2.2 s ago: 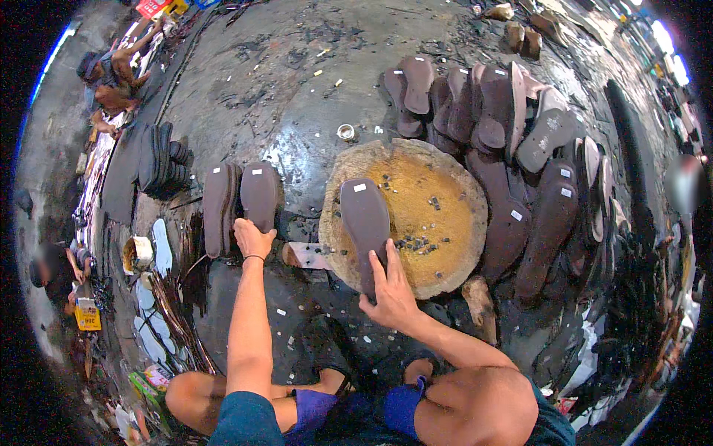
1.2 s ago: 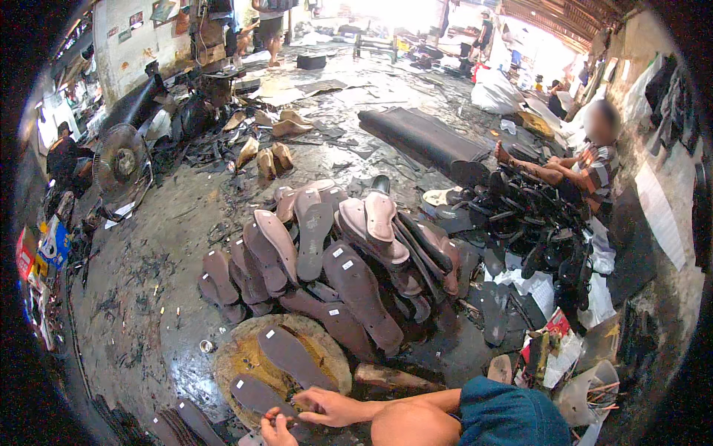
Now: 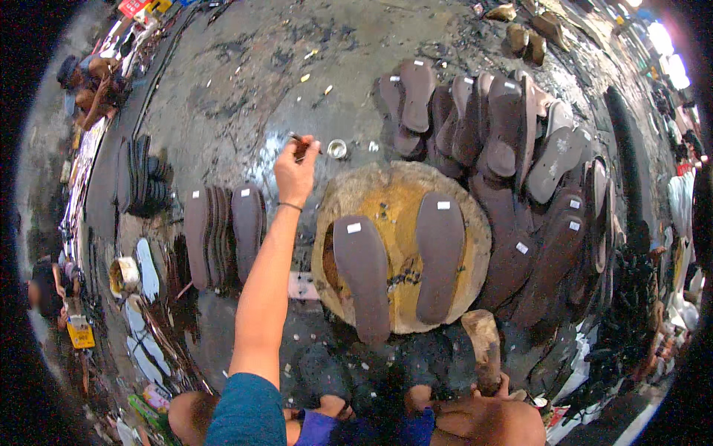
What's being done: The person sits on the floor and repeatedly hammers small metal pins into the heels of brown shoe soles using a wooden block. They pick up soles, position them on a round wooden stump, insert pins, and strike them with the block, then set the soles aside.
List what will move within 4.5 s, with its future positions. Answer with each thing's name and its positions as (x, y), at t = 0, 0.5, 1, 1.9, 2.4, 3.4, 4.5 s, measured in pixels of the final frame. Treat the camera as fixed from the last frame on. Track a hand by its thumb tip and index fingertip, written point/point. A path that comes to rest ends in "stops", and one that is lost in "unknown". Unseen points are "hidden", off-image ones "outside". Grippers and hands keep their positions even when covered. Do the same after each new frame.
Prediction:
wooden mallet block: (483, 348) (473, 299) (565, 403) (419, 264) (500, 269) (448, 244) (601, 351)
small metal punch: (300, 145) (334, 231) (349, 227) (342, 252) (414, 203) (388, 192) (440, 268)
left hand: (318, 144)/(315, 142) (347, 230)/(343, 227) (360, 233)/(353, 228) (344, 247)/(348, 250) (421, 198)/(420, 199) (409, 190)/(399, 195) (449, 279)/(445, 269)
right hand: (479, 378)/(501, 364) (440, 356)/(463, 328) (485, 403)/(494, 341) (403, 299)/(395, 294) (462, 313)/(468, 304) (432, 283)/(428, 277) (526, 391)/(548, 345)

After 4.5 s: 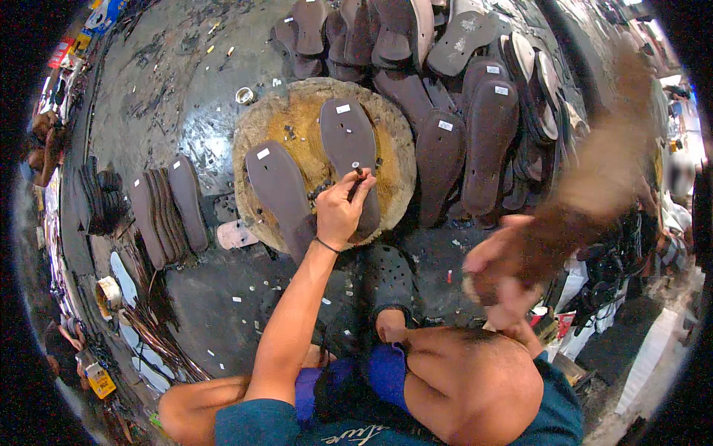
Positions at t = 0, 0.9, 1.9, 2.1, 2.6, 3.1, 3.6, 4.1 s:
wooden mallet block: (574, 206) (419, 183) (383, 195) (325, 171) (393, 181) (513, 229) (363, 191) (385, 184)
small metal punch: (359, 172) (319, 193) (280, 199) (274, 237) (285, 204) (308, 209) (321, 248) (273, 214)
left hand: (371, 180)/(366, 172) (322, 189)/(327, 184) (272, 189)/(284, 190) (272, 230)/(275, 228) (297, 201)/(291, 195) (312, 218)/(301, 208) (326, 250)/(327, 248) (277, 210)/(278, 206)
right hand: (489, 280)/(501, 219) (400, 236)/(404, 228) (385, 253)/(389, 241) (324, 238)/(331, 209) (379, 257)/(384, 240) (411, 257)/(391, 234) (350, 256)/(343, 245) (374, 260)/(378, 247)

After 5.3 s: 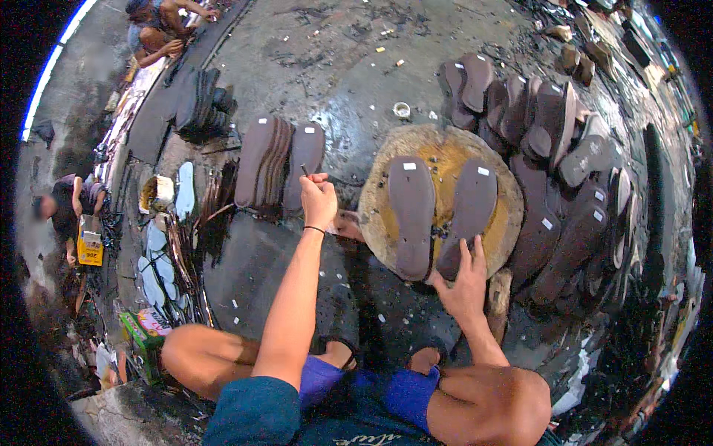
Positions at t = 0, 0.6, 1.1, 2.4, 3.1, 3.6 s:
wooden mallet block: (498, 303) (498, 303) (498, 303) (498, 303) (516, 338) (496, 229)
small metal punch: (306, 173) (353, 209) hidden (418, 172) (389, 127) (401, 174)
brown shoe sole: (470, 214) (460, 135) (454, 69) stops
brown shoe sole: (412, 213) (465, 158) (478, 85) stops
brown shoe sole: (305, 158) (384, 170) (481, 230) (487, 211) stops
brown shoe sole: (253, 159) (253, 159) (244, 153) (432, 210) stops
left hand: (324, 181)/(318, 179) (394, 217)/(361, 210) (245, 174)/(227, 166) (421, 171)/(421, 166) (396, 127)/(393, 123) (411, 174)/(407, 173)
right hand: (440, 275)/(467, 240) (453, 214)/(488, 173) (474, 257)/(482, 241) (485, 291)/(490, 287) (479, 377)/(505, 351) (471, 289)/(480, 275)

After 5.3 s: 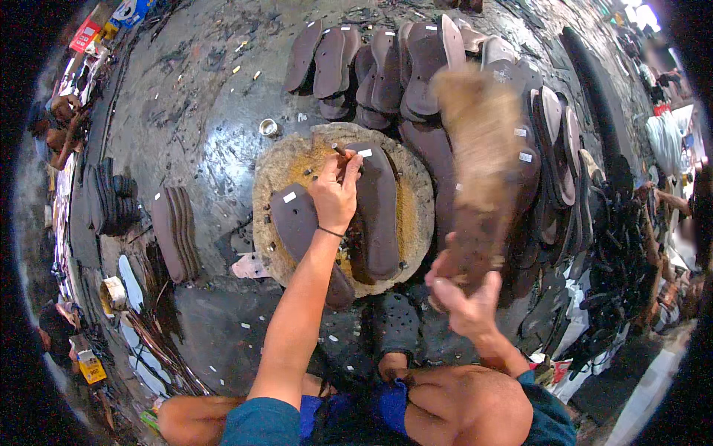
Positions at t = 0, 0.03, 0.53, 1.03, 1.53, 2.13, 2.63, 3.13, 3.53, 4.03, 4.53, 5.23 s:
wooden mallet block: (479, 184) (511, 178) (406, 197) (431, 225) (485, 240) (472, 235) (441, 252) (406, 249) (400, 239) (398, 232) (551, 264) (372, 235)
small metal punch: (344, 155) (345, 154) (368, 161) (383, 266) (370, 213) (345, 207) (352, 219) (366, 242) (298, 253) (299, 241) (309, 230) (330, 283)
left hand: (359, 155)/(356, 155) (360, 158)/(356, 157) (373, 168)/(362, 164) (382, 263)/(383, 261) (385, 220)/(379, 215) (355, 203)/(360, 206) (363, 218)/(364, 217) (382, 232)/(377, 221) (292, 245)/(298, 243) (305, 236)/(304, 228) (326, 233)/(319, 229) (334, 280)/(334, 278)
right hand: (438, 283)/(456, 240) (451, 287)/(468, 235) (392, 257)/(394, 251) (406, 279)/(409, 265) (444, 321)/(459, 295) (446, 298)/(445, 280) (422, 316)/(427, 305) (433, 309)/(442, 283) (397, 297)/(401, 285) (385, 305)/(396, 278) (483, 338)/(473, 267) (363, 284)/(358, 278)

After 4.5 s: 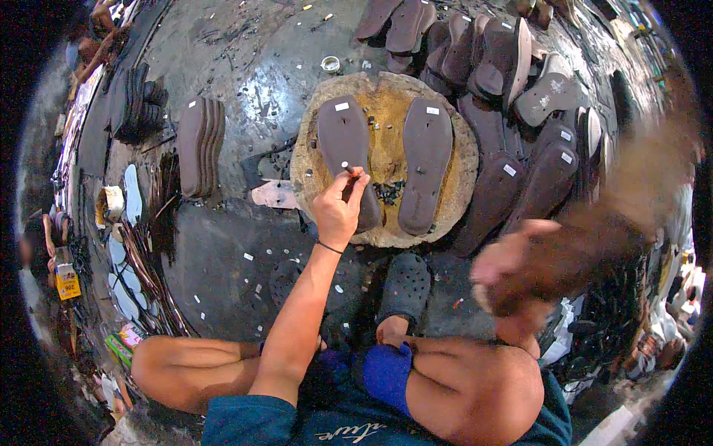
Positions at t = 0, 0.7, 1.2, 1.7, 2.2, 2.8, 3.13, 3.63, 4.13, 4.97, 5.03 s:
wooden mallet block: (590, 229) (409, 192) (438, 191) (379, 222) (483, 263) (483, 263) (483, 263) (483, 263) (483, 263) (459, 273) (460, 280)
small metal punch: (349, 171) (359, 227) (325, 180) (314, 171) (303, 161) hidden hidden hidden hidden (299, 66) (309, 66)
brown shoe sole: (426, 162) (426, 162) (426, 162) (426, 162) (426, 162) (366, 132) (423, 21) stops
brown shoe sole: (345, 151) (345, 151) (345, 151) (345, 151) (345, 151) (372, 145) hidden hidden hidden hidden hidden
brown shoe sole: (191, 146) (191, 146) (191, 146) (191, 146) (191, 146) (200, 134) (203, 135) (392, 139) (432, 157) (424, 164) (424, 164)
brown shoe sole: hidden hidden hidden hidden hidden hidden hidden (357, 128) (349, 156) (347, 169) (347, 169)
left hand: (366, 178)/(359, 173) (366, 223)/(364, 223) (331, 176)/(334, 177) (347, 207)/(344, 188) (306, 152)/(316, 157) (220, 163)/(190, 158) (204, 164)/(185, 158) (350, 164)/(336, 161) (361, 202)/(355, 186) (317, 65)/(309, 64) (313, 63)/(307, 62)
right hand: (534, 281)/(527, 218) (391, 237)/(383, 232) (418, 258)/(423, 240) (407, 279)/(412, 250) (443, 267)/(470, 234) (364, 219)/(376, 176) (372, 95)/(405, 54) (361, 185)/(383, 153) (411, 218)/(416, 208) (439, 307)/(472, 301) (440, 309)/(471, 301)

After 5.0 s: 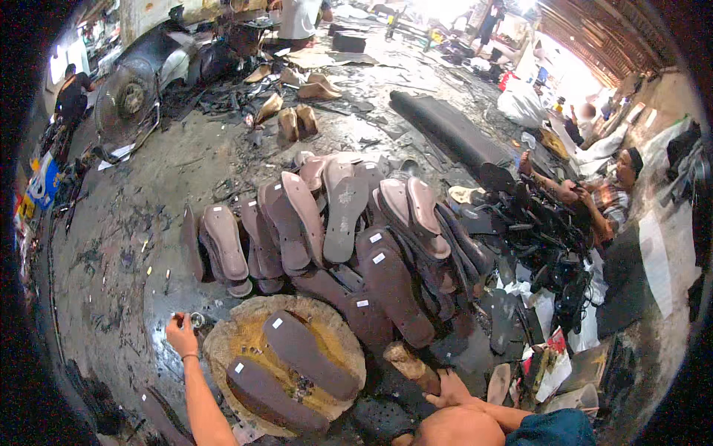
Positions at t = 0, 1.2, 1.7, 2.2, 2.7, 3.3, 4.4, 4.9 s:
wooden mallet block: (414, 369) (313, 355) (273, 357) (341, 323) (437, 289) (324, 337) (359, 365) (405, 336)
small metal punch: (182, 319) (227, 372) (230, 365) (268, 353) (265, 321) (252, 340) hidden (287, 381)
left hand: (182, 315)/(177, 316) (236, 367)/(233, 366) (241, 370)/(238, 371) (275, 349)/(277, 346) (279, 322)/(273, 321) (254, 333)/(263, 334) (329, 363)/(323, 362) (287, 377)/(286, 372)
right hand: (423, 397)/(439, 369) (355, 408)/(347, 385) (314, 405)/(310, 390) (349, 370)/(350, 355) (413, 377)/(404, 318) (341, 372)/(338, 361) (405, 388)/(398, 376) (405, 393)/(401, 377)

